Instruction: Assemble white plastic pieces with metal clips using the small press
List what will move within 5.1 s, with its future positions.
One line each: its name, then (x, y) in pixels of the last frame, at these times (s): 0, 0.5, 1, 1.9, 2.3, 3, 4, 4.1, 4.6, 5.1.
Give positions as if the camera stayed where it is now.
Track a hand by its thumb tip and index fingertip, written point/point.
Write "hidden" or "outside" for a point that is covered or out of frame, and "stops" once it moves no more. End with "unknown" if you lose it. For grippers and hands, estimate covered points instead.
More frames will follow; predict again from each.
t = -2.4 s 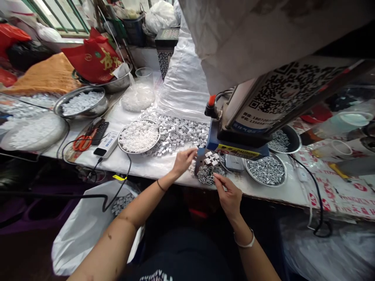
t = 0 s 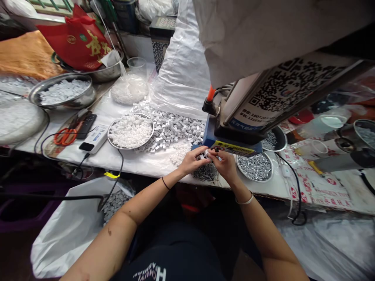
small metal clip: hidden hidden hidden hidden hidden hidden (196, 161) (196, 161) (206, 172) (206, 171)
left hand: (209, 161)/(210, 151) (208, 156)/(209, 150) (207, 158)/(208, 152) (209, 148)/(208, 151) (210, 151)/(207, 154) (212, 154)/(211, 156) (193, 162)/(197, 162) (194, 163)/(197, 161) (204, 174)/(203, 169) (188, 150)/(189, 148)
right hand: (209, 155)/(206, 154) (211, 157)/(203, 153) (227, 172)/(220, 161) (211, 152)/(210, 150) (210, 157)/(210, 156) (208, 163)/(204, 161) (253, 166)/(253, 165) (250, 166)/(251, 164) (209, 174)/(207, 172) (209, 175)/(207, 171)

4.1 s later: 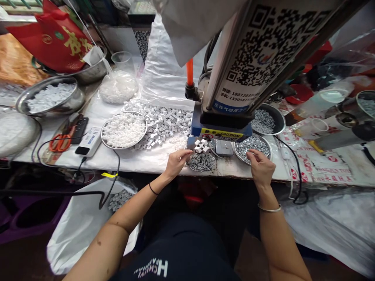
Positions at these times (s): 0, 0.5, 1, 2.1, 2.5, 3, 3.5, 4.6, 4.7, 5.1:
small white plastic piece: hidden hidden hidden (200, 161) (199, 164) (199, 163) (203, 142) stops
small metal clip: (193, 153) (203, 162) (203, 161) (201, 160) (200, 164) hidden hidden hidden hidden hidden
left hand: (191, 154)/(194, 153) (201, 164)/(200, 160) (183, 143)/(185, 141) (198, 159)/(201, 154) (199, 162)/(201, 156) (199, 163)/(200, 157) (205, 149)/(204, 139) (205, 147)/(206, 141) stops
right hand: (248, 152)/(249, 150) (206, 163)/(204, 162) (206, 165)/(204, 161) (204, 159)/(202, 158) (202, 169)/(199, 164) (202, 167)/(197, 166) (205, 144)/(203, 144) (210, 149)/(198, 144) (214, 149)/(204, 143) (219, 160)/(218, 151)

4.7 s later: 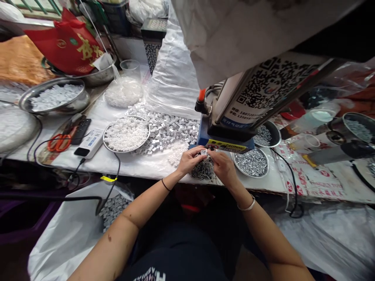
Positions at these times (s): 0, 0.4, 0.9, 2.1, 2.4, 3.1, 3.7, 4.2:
small metal clip: hidden hidden hidden hidden (200, 163) (200, 166) (194, 169) (202, 174)
left hand: (206, 156)/(207, 150) (207, 156)/(208, 151) (206, 173)/(208, 168) (199, 167)/(201, 167) (198, 165)/(201, 164) (201, 170)/(201, 164) (192, 167)/(195, 165) (175, 147)/(176, 147)
right hand: (215, 158)/(205, 151) (218, 169)/(217, 160) (217, 174)/(213, 169) (245, 162)/(245, 163) (233, 162)/(232, 162) (202, 167)/(201, 171) (196, 171)/(193, 171) (205, 177)/(205, 173)

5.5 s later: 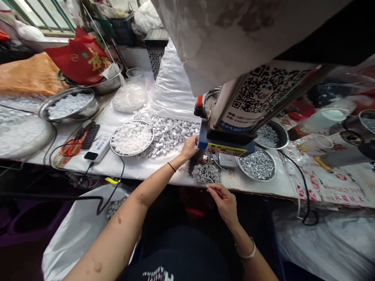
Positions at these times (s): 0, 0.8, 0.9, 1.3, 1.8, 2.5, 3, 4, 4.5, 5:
small white plastic piece: hidden (199, 175) (199, 173) (200, 174) (201, 174) (206, 157) (205, 155) (204, 153) stops
right hand: (209, 190)/(208, 187) (202, 178)/(196, 174) (200, 181)/(195, 176) (202, 181)/(197, 175) (203, 180)/(198, 175) (212, 159)/(210, 156) (208, 157)/(204, 156) (246, 164)/(246, 162) (253, 163)/(253, 163) (243, 169)/(241, 164)

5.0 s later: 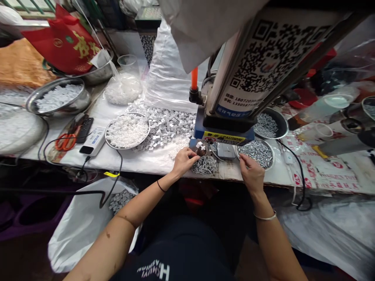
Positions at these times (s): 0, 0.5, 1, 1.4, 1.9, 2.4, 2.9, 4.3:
small white plastic piece: hidden hidden hidden hidden (184, 138) (196, 160) (198, 163) (205, 147)
small metal clip: (199, 157) (203, 160) (200, 162) (201, 164) (205, 166) (198, 159) hidden hidden
left hand: (198, 157)/(197, 159) (201, 160)/(201, 164) (200, 161)/(200, 165) (187, 135)/(187, 139) (186, 139)/(185, 137) (198, 164)/(195, 147) (200, 165)/(199, 147) (206, 151)/(207, 144)
right hand: (242, 159)/(240, 154) (205, 162)/(204, 160) (202, 163)/(198, 163) (204, 168)/(200, 165) (206, 170)/(206, 167) (201, 160)/(198, 158) (201, 166)/(198, 162) (211, 150)/(204, 146)

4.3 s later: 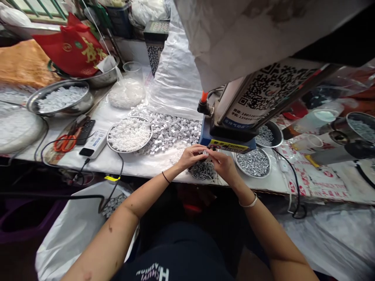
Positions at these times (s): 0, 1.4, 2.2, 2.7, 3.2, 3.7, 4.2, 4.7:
small white plastic piece: hidden hidden hidden hidden hidden hidden (195, 157) (200, 166)
small metal clip: hidden hidden hidden (205, 167) (206, 166) (205, 167) (207, 160) hidden
left hand: (207, 157)/(208, 151) (204, 152)/(207, 151) (206, 172)/(202, 171) (204, 168)/(204, 170) (207, 167)/(206, 171) (187, 141)/(185, 142) (193, 154)/(195, 152) (200, 162)/(201, 154)
right hand: (212, 156)/(205, 152) (240, 158)/(238, 156) (237, 164)/(237, 162) (209, 170)/(206, 164) (207, 169)/(206, 166) (207, 170)/(207, 166) (209, 164)/(208, 161) (204, 166)/(199, 163)

